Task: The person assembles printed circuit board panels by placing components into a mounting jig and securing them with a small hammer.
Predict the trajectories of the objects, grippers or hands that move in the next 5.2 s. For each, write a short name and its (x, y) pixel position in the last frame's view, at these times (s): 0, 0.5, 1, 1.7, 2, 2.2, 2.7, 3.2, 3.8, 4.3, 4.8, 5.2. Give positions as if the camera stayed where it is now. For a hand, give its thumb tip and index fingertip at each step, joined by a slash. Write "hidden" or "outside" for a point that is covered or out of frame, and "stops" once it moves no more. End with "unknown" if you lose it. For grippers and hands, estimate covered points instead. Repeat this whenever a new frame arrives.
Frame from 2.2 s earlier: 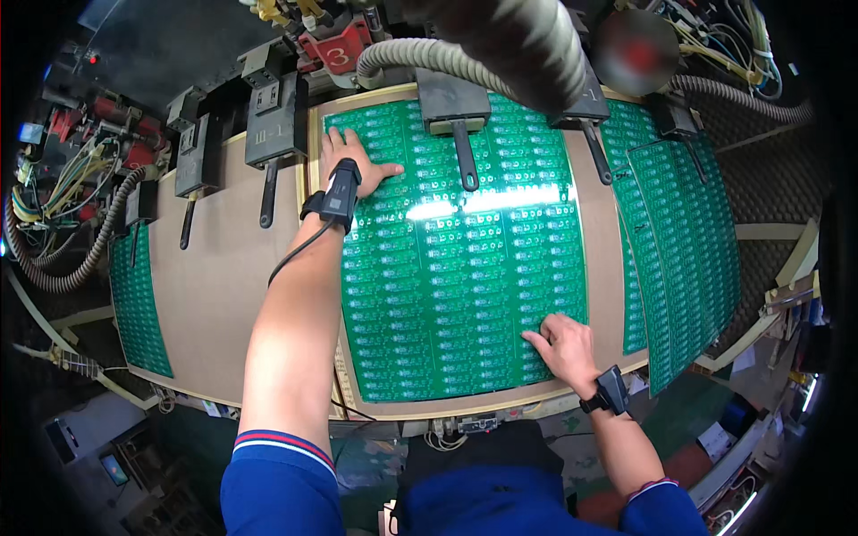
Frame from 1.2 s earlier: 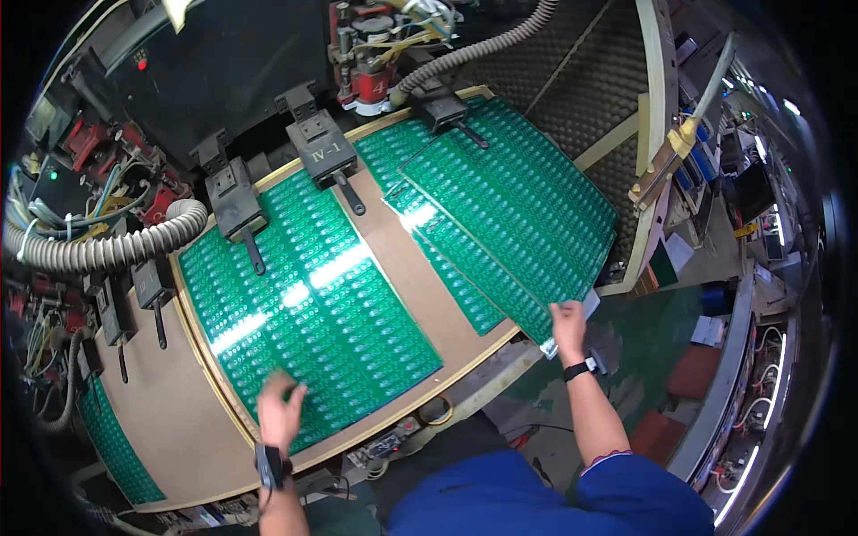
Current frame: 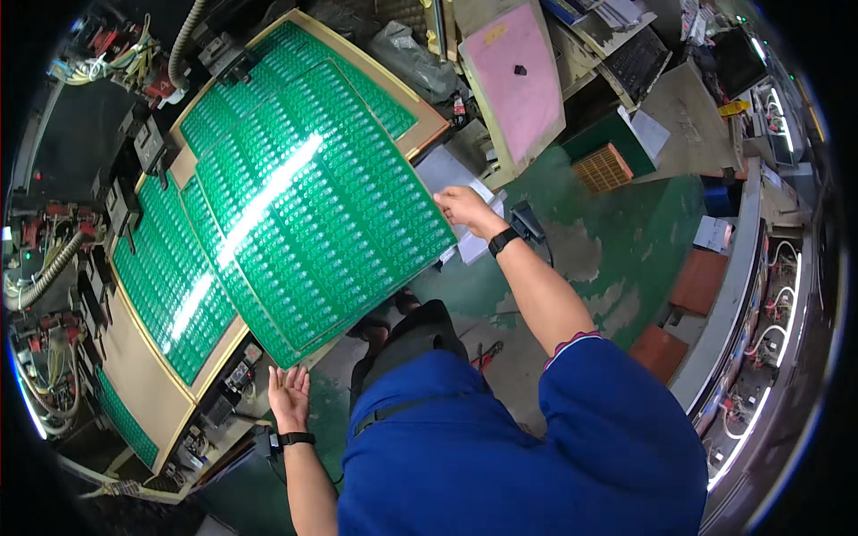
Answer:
stack of green circuit board panels: (315, 208) (309, 210) (306, 251) (262, 431) (264, 236) (343, 258) (314, 177) (291, 128) (297, 127) (301, 136) stops
left hand: (268, 368)/(281, 365) (261, 364)/(276, 357) (293, 381)/(294, 366) (207, 528)/(205, 523) (255, 417)/(246, 401) (326, 371)/(336, 366) (278, 272)/(283, 272) (266, 238)/(264, 234) (267, 245)/(255, 240) (279, 248)/(254, 231) stops
right hand: (436, 196)/(433, 205) (412, 187)/(415, 186) (434, 208)/(442, 216) (372, 340)/(384, 302) (331, 206)/(364, 154) (452, 139)/(466, 120) (439, 124)/(445, 132) (406, 76)/(410, 82) (397, 75)/(409, 77) (392, 61)/(401, 64) stops

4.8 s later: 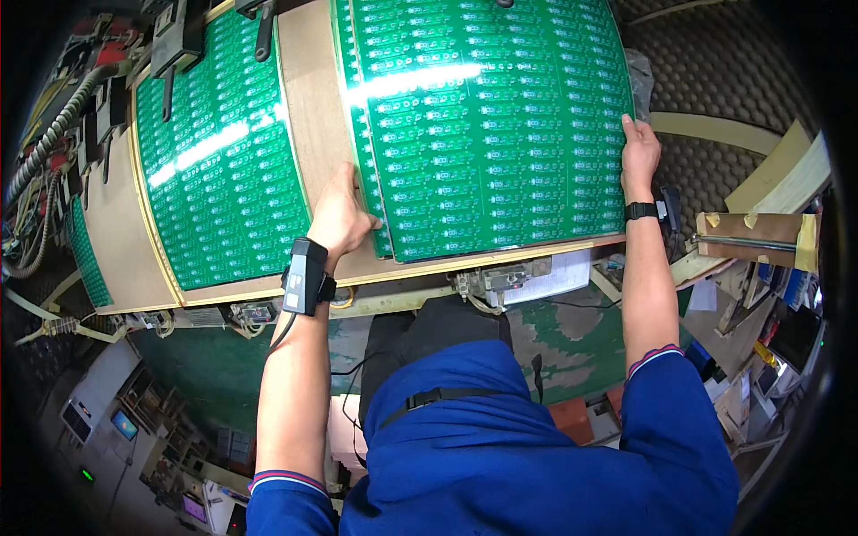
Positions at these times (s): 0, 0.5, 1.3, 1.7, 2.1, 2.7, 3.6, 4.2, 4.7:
stack of green circuit board panels: (496, 118) (498, 119) (491, 114) (493, 115) (486, 112) (485, 113) (483, 113) (485, 84) (493, 72)
left hand: (376, 221)/(359, 185) (376, 219)/(358, 188) (363, 219)/(345, 195) (376, 213)/(364, 191) (382, 222)/(358, 179) (380, 224)/(358, 185) (374, 228)/(357, 192) (394, 48)/(346, 10) (404, 31)/outside
right hand: (625, 118)/(623, 121) (634, 121)/(628, 125) (617, 89)/(618, 97) (616, 97)/(616, 104) (613, 107)/(616, 116) (614, 108)/(616, 116) (615, 106)/(621, 111) (598, 156)/(604, 162) (604, 157)/(609, 163)

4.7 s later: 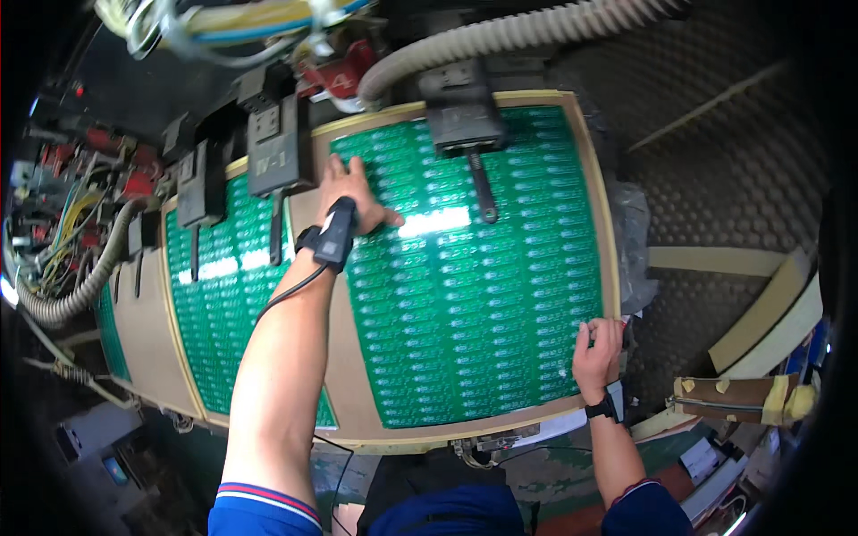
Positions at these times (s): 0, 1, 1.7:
stack of green circuit board panels: (476, 265) (459, 280) (459, 280)
left hand: (394, 223)/(348, 161) (412, 455)/(406, 428) (400, 509)/(394, 505)
right hand: (584, 326)/(589, 330) (553, 413)/(572, 388) (538, 498)/(543, 488)

